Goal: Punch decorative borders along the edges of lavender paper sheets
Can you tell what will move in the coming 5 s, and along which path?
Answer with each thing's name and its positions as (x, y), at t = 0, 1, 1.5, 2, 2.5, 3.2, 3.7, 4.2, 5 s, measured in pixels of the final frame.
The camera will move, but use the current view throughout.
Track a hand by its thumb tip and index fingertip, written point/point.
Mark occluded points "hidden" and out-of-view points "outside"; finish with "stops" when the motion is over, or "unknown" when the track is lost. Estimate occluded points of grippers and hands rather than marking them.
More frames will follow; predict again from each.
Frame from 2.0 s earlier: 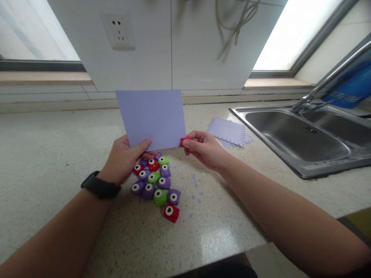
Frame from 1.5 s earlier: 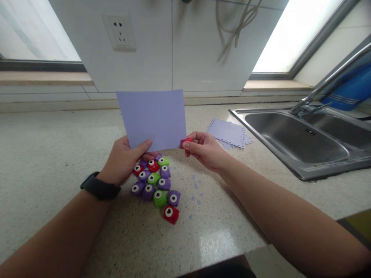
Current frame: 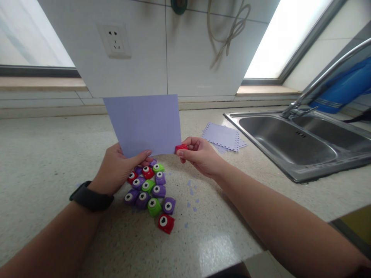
lavender paper sheet: (146, 127) (145, 125) (144, 124) (143, 125) (141, 123) (140, 124) (141, 124) (141, 124) (137, 122)
red craft punch: (181, 149) (184, 150) (184, 149) (186, 143) (185, 144) (185, 158) (184, 163) stops
purple craft punch: (160, 178) (160, 178) (160, 178) (160, 178) (160, 178) (160, 178) (160, 178) (160, 178) (175, 160)
left hand: (154, 152)/(147, 150) (153, 153)/(148, 153) (153, 153)/(148, 153) (151, 150)/(144, 150) (148, 147)/(141, 146) (143, 144)/(138, 143) (144, 144)/(139, 144) (144, 144)/(138, 144) (142, 143)/(136, 142)
right hand: (175, 153)/(182, 149) (176, 157)/(188, 150) (175, 156)/(186, 149) (182, 144)/(185, 143) (180, 143)/(183, 145) (178, 162)/(183, 162) (176, 163)/(173, 164) (165, 177)/(155, 174) (178, 166)/(177, 160)

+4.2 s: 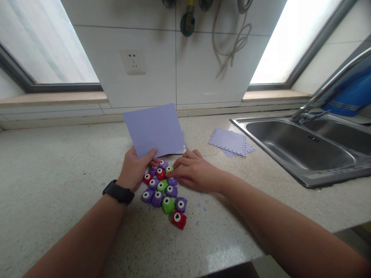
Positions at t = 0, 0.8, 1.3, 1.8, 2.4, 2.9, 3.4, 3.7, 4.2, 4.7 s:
purple craft punch: (173, 181) (186, 164) (193, 146) (192, 146) (191, 148) (191, 147) (190, 146) (192, 145) (199, 139) (202, 140)
right hand: (177, 179)/(167, 176) (188, 169)/(187, 163) (193, 152)/(196, 144) (193, 152)/(195, 144) (193, 153)/(194, 145) (192, 153)/(194, 144) (193, 146)/(194, 144) (196, 143)/(197, 142) (203, 137)/(197, 133) (200, 148)/(205, 135)

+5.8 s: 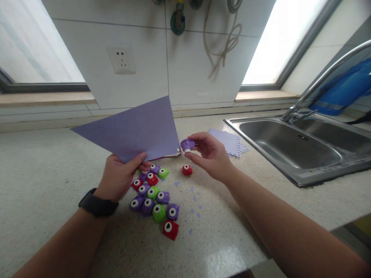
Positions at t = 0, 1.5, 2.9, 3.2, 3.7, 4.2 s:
lavender paper sheet: (136, 132) (140, 139) (138, 137) (144, 143) (146, 140) (151, 136)
purple craft punch: (187, 145) (185, 148) (184, 149) (184, 151) (182, 153) (182, 155)
left hand: (147, 154)/(143, 156) (147, 156)/(143, 162) (146, 155)/(143, 162) (148, 156)/(145, 162) (151, 156)/(146, 166) (150, 156)/(146, 157)
right hand: (185, 157)/(190, 140) (183, 156)/(185, 143) (182, 158)/(184, 145) (181, 159)/(183, 146) (180, 161)/(182, 148) (182, 155)/(180, 150)

